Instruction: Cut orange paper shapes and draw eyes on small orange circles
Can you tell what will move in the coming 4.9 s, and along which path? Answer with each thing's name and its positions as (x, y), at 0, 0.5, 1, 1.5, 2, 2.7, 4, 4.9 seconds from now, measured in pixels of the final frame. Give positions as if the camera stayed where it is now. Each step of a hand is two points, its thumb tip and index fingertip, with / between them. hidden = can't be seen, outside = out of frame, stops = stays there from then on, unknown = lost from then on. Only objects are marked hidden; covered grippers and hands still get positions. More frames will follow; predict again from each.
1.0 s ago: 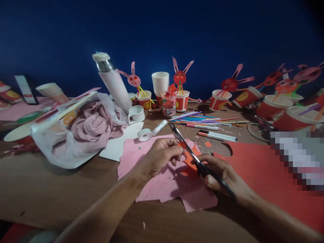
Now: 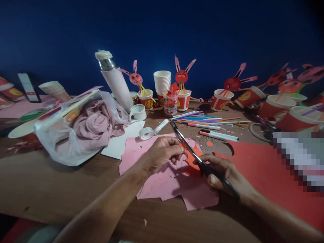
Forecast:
black-handled scissors: (202, 165) (201, 166) (202, 167) (202, 168) (202, 170) (205, 162) (214, 144) (214, 148)
small orange paper circle: (183, 147) (182, 149) (182, 150) (181, 150) (181, 151) (179, 150) (183, 141) (174, 144)
left hand: (186, 150)/(181, 154) (184, 152)/(182, 155) (183, 154)/(183, 155) (182, 155)/(183, 155) (181, 156)/(181, 156) (179, 154)/(175, 155) (183, 139)/(183, 147) (174, 144)/(170, 144)
right hand: (202, 182)/(195, 167) (205, 179)/(195, 169) (202, 184)/(194, 169) (205, 182)/(193, 170) (204, 181)/(194, 170) (205, 172)/(198, 162) (223, 152)/(212, 141) (230, 157)/(217, 152)

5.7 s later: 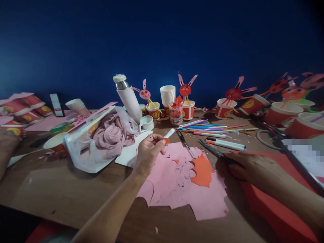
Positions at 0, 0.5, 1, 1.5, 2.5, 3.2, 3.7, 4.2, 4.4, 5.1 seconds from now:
black-handled scissors: (221, 155) (224, 155) (224, 154) (210, 144) (210, 144) (210, 144) (210, 144) (210, 144) (221, 152) (235, 152)
scalloped orange paper scrap: (202, 170) (202, 170) (202, 170) (202, 170) (213, 152) (240, 128) (194, 149) (179, 157) stops
small orange paper circle: (167, 141) (186, 160) (189, 164) (189, 164) (189, 164) (174, 148) (164, 143) (171, 147) (176, 154) (176, 154)
left hand: (166, 140)/(163, 140) (185, 161)/(182, 161) (187, 165)/(186, 166) (187, 163)/(186, 166) (187, 164)/(186, 165) (174, 148)/(174, 144) (166, 142)/(163, 142) (172, 148)/(170, 148) (178, 154)/(176, 153) (177, 154)/(176, 153)
right hand: (235, 163)/(227, 162) (233, 162)/(233, 163) (232, 161)/(232, 162) (214, 163)/(208, 152) (226, 154)/(223, 156) (246, 137)/(247, 139) (202, 151)/(198, 146) (225, 153)/(225, 153) (219, 155)/(222, 152) (242, 154)/(241, 155)

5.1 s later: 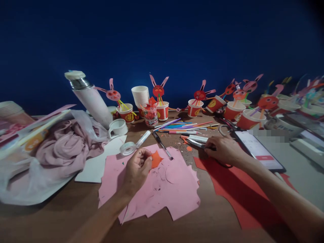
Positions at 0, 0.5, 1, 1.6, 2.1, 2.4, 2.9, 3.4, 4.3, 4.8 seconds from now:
black-handled scissors: (202, 146) (209, 151) stops
small orange paper circle: (150, 157) (148, 156) hidden hidden (172, 168) (171, 169) (169, 171) (169, 171) (170, 171) (172, 171)
small orange paper circle: (189, 148) (188, 148) (184, 157) (177, 171) (176, 168) (176, 169) stops
left hand: (151, 157)/(150, 157) (149, 156)/(148, 155) (150, 157)/(150, 157) (161, 167)/(162, 169) (170, 173)/(173, 174) (168, 169)/(172, 169) (172, 182)/(172, 177) (178, 191)/(177, 177) (167, 171)/(168, 175) (172, 174)/(168, 179)
right hand: (208, 147)/(208, 148) (191, 147)/(189, 148) (192, 147)/(191, 148) (182, 169)/(176, 171) (179, 169)/(176, 169) (180, 167)/(180, 168) (181, 180)/(177, 179) (183, 179)/(178, 181) (183, 177)/(179, 178) (183, 178)/(182, 180)

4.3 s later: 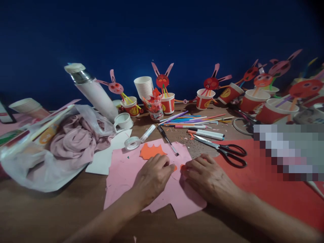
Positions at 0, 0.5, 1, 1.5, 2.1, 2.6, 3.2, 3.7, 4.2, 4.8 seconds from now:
small orange paper circle: (182, 167) (183, 167) (183, 168) (183, 168) (183, 168) (176, 169) stops
left hand: (172, 168)/(173, 171) (177, 171)/(173, 176) (176, 171)/(177, 172) (179, 183)/(179, 171) (171, 172)/(171, 178) (169, 172)/(167, 181) (170, 172)/(169, 180) (170, 173)/(172, 178) (171, 173)/(169, 180) (170, 173)/(167, 181)
right hand: (189, 175)/(185, 176) (189, 175)/(188, 178) (189, 173)/(187, 177) (187, 175)/(185, 176) (187, 171)/(184, 174) (181, 164)/(178, 168) (179, 167)/(179, 169) (180, 166)/(178, 166) (180, 166)/(177, 168) (179, 166)/(177, 168)

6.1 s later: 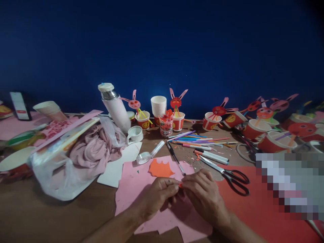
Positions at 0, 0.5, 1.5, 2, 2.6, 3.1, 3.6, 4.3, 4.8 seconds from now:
small orange paper circle: (180, 185) (177, 180) (176, 182) (162, 165) (165, 173) (160, 172) (165, 170) hidden hidden
small orange paper circle: hidden (179, 181) (178, 183) (190, 192) stops
white glue stick: (157, 148) (157, 148) (157, 148) (157, 148) (157, 148) (157, 145) (176, 162) (179, 170) (187, 166)
clear glue stick cap: (153, 154) (153, 154) (153, 154) (153, 154) (153, 154) (153, 146) (173, 159) hidden hidden
left hand: (180, 184)/(182, 192) (177, 179)/(176, 190) (178, 181)/(179, 184) (162, 168)/(162, 166) (163, 173)/(165, 172) (160, 171)/(161, 171) (167, 170)/(164, 173) (181, 148)/(180, 152) (166, 140)/(163, 144)
right hand: (187, 186)/(181, 187) (185, 186)/(178, 187) (183, 189)/(176, 187) (192, 175)/(187, 173) (166, 153)/(161, 154) (160, 148)/(157, 146) (175, 163)/(172, 167) (177, 173)/(174, 180) (179, 168)/(181, 172)

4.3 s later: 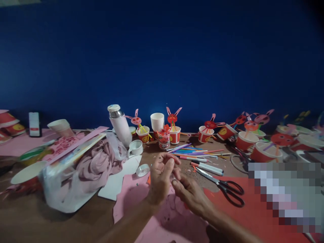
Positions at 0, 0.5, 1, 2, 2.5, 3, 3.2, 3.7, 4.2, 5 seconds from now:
white glue stick: (173, 178) (182, 176) (179, 176) (173, 174) (166, 173) (166, 173) (168, 176) (168, 176) (168, 176) (166, 173)
clear glue stick cap: hidden hidden (171, 174) (176, 170) (178, 167) stops
left hand: (174, 158)/(173, 161) (162, 151)/(160, 155) (166, 158)/(165, 161) (171, 175)/(170, 177) (163, 168)/(161, 176) (164, 170)/(162, 178) (164, 172)/(162, 179) (163, 172)/(165, 176) (163, 172)/(164, 177) (162, 169)/(160, 179)
right hand: (171, 180)/(170, 188) (174, 177)/(177, 181) (176, 177)/(172, 171) (173, 181)/(170, 167) (172, 179)/(174, 189) (174, 174)/(175, 187) (176, 169)/(177, 191) (176, 170)/(178, 192) (176, 169)/(178, 190) (173, 176)/(176, 188)

